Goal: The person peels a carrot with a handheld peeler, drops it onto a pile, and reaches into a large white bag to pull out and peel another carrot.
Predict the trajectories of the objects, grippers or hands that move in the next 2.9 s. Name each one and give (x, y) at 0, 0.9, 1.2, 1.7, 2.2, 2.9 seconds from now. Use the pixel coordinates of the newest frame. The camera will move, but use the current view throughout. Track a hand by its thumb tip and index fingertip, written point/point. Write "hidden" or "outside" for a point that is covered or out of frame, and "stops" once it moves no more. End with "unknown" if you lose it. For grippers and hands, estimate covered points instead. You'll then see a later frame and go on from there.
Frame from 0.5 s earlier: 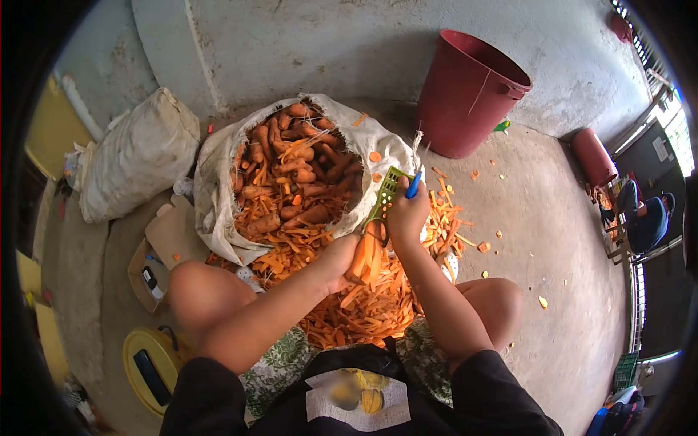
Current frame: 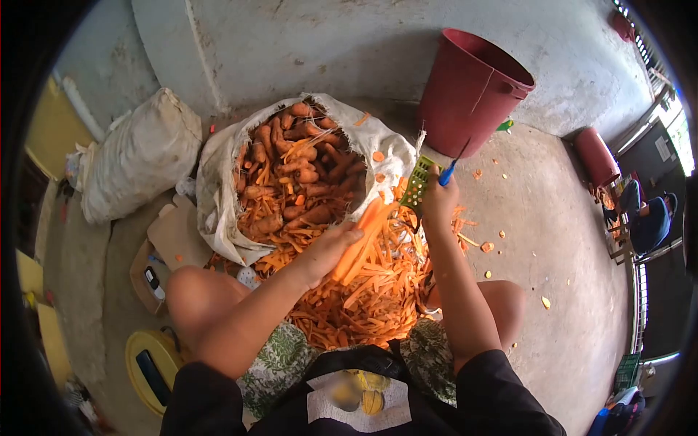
peeled carrot: (356, 242) (366, 247) (355, 214) (365, 222) (344, 195) (405, 259)
green handheld peeler: (414, 187) (408, 246) (370, 259) (394, 247) (372, 268) (427, 213)
blue-handled knife: (454, 163) (399, 202) (378, 203) (400, 195) (352, 226) (434, 181)
left hand: (360, 228)/(370, 229) (372, 254)/(369, 235) (363, 217)/(361, 201) (367, 247)/(367, 230) (351, 229)/(347, 213) (395, 279)/(400, 259)
right hand: (436, 166)/(431, 177) (397, 221)/(399, 223) (365, 228)/(357, 230) (388, 207)/(390, 214) (371, 242)/(382, 238) (431, 200)/(435, 206)

